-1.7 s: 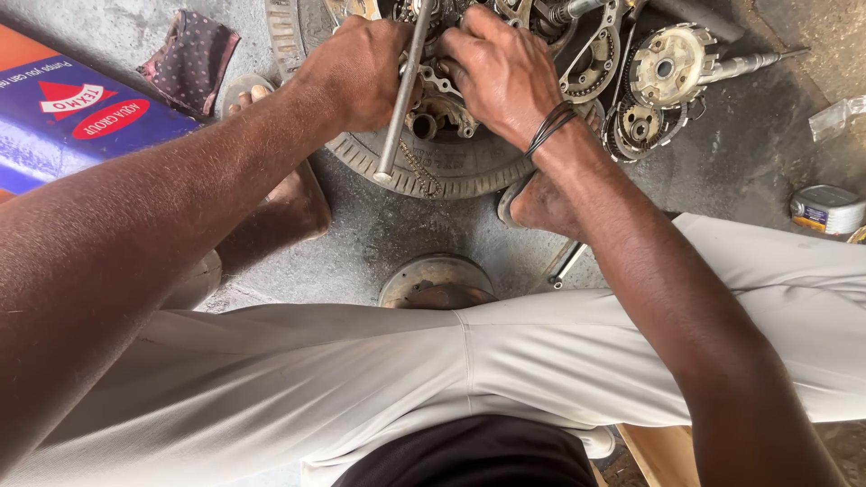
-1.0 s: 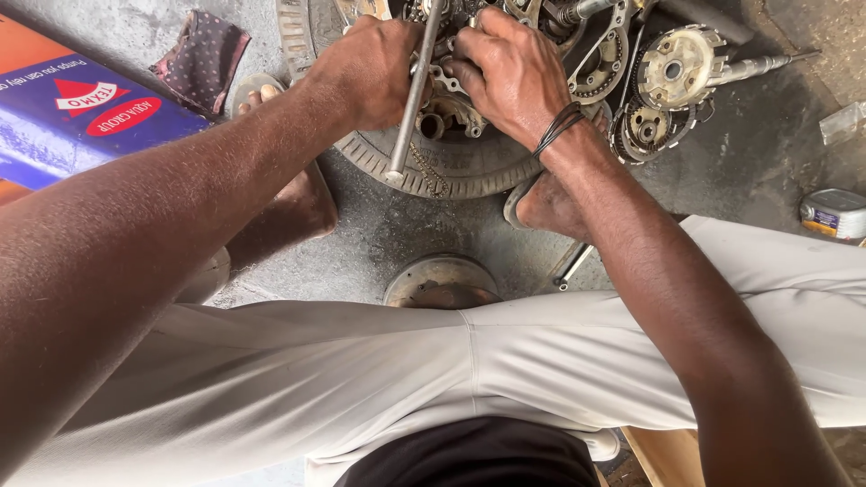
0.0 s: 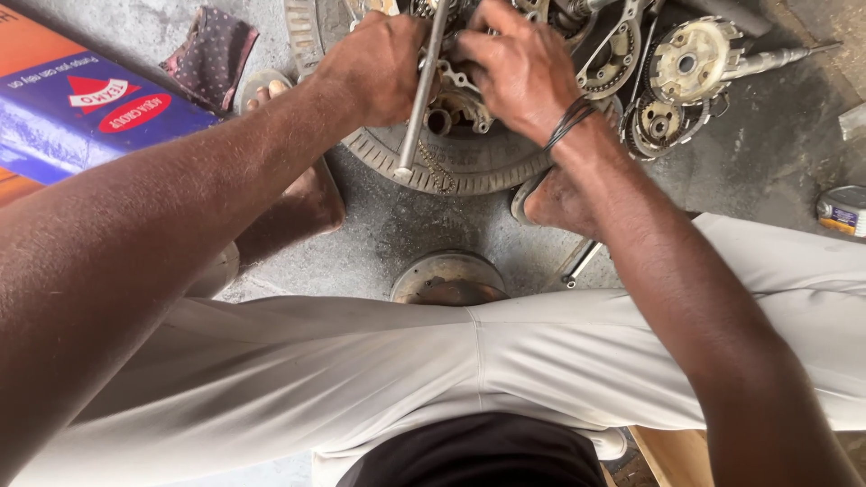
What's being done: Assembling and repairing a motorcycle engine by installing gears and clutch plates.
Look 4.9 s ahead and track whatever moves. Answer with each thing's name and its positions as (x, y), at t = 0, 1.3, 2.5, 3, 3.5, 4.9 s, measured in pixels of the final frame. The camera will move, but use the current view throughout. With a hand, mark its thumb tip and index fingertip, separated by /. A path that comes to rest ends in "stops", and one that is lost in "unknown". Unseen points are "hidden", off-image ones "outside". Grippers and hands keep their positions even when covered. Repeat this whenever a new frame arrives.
steel T-handle socket wrench: (426, 81) (705, 81) (658, 84) (556, 108) (646, 80) (643, 135)
left hand: (431, 83)/(420, 55) (748, 31)/outside (714, 18)/outside (613, 97)/(627, 29) (581, 92)/(558, 66) (565, 142)/(566, 113)
right hand: (475, 68)/(464, 57) (818, 5)/outside outside (597, 161)/(599, 46) (650, 120)/outside (659, 122)/(606, 62)

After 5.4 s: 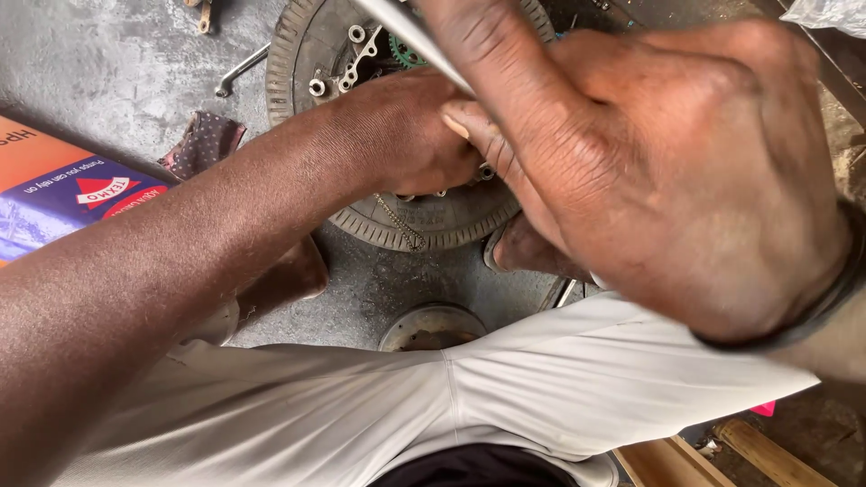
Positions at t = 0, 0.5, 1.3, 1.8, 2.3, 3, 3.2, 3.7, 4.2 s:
steel T-handle socket wrench: (440, 61) (507, 65) (563, 237) (565, 262) (591, 293) (522, 339) (485, 354) (472, 353) (502, 298)
left hand: (476, 159)/(482, 144) (483, 132)/(480, 117) (478, 150)/(498, 130) (486, 162)/(495, 140) (441, 176)/(451, 125) (407, 112)/(394, 57) (417, 117)/(388, 64) (419, 121)/(391, 64) (416, 117)/(381, 67)
right hand: (478, 136)/outside (507, 100)/(410, 80) (553, 283)/(490, 189) (459, 200)/(431, 117) (429, 223)/(456, 130) (431, 172)/(459, 149) (407, 187)/(441, 155) (401, 193)/(439, 157) (393, 179)/(437, 147)

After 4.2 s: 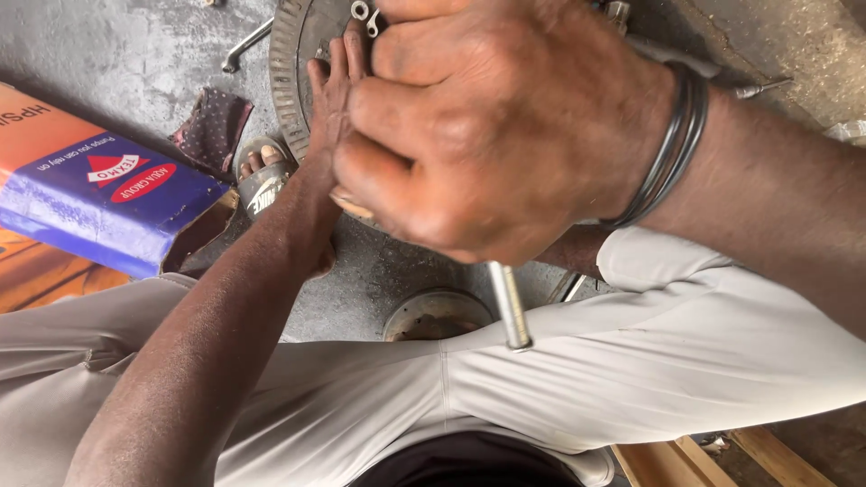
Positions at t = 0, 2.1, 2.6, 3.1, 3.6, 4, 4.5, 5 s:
steel T-handle socket wrench: (505, 291) hidden hidden (629, 222) stops
left hand: (421, 99)/(385, 45) (417, 115)/(421, 108) (427, 153)/(414, 98) (425, 151)/(419, 89) (433, 168)/(413, 114) (438, 168)/(416, 54) (442, 176)/(443, 78) (436, 172)/(435, 76)

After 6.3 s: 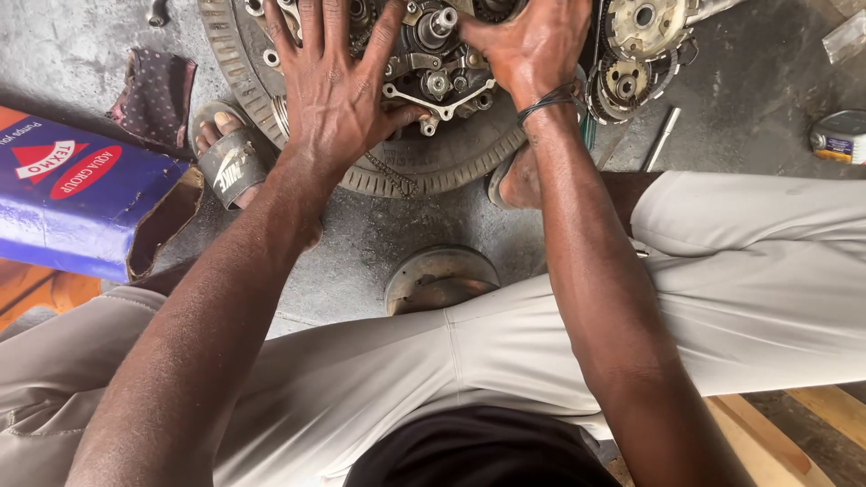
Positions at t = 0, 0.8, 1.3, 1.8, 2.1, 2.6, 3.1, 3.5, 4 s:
left hand: (421, 120)/outside (416, 114)/(391, 10) (403, 132)/(379, 12) (398, 146)/(369, 44) (395, 133)/(371, 35) (394, 128)/(368, 34) (396, 131)/(381, 66) (405, 140)/(382, 21) outside

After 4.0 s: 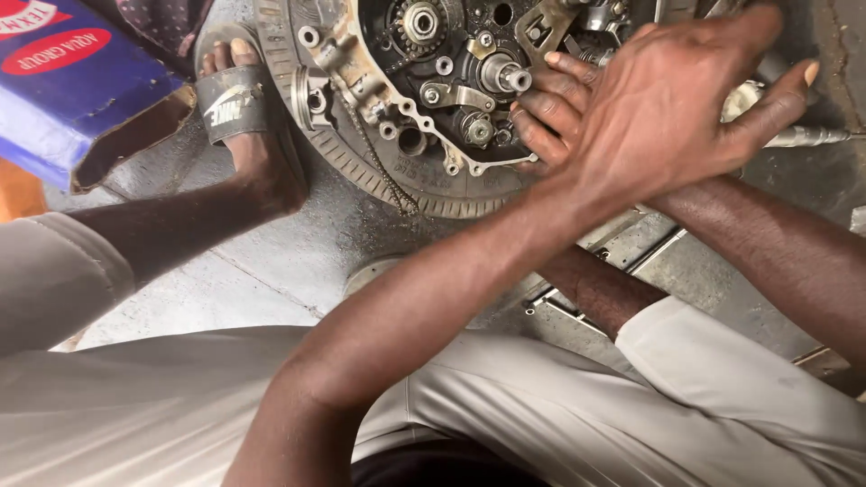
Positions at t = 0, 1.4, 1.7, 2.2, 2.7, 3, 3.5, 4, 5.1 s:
metal timing chain: (375, 160) (375, 160) (375, 160) (375, 160) (375, 160) (375, 160) (375, 160) (375, 160) (289, 69)
left hand: (799, 75)/(761, 24) (781, 73)/(773, 14) (790, 44)/(754, 10) (777, 30)/(746, 31) (755, 47)/outside (769, 31)/(726, 25) (733, 46)/(707, 54) (607, 64)/(596, 14) (254, 112)/(196, 48)
right hand: (529, 180)/(514, 116) (518, 169)/(542, 107) (522, 175)/(537, 112) (519, 177)/(508, 111) (585, 206)/(580, 177) (654, 201)/(676, 176) (754, 130)/(779, 106) (728, 124)/(760, 92) (564, 163)/(550, 96)

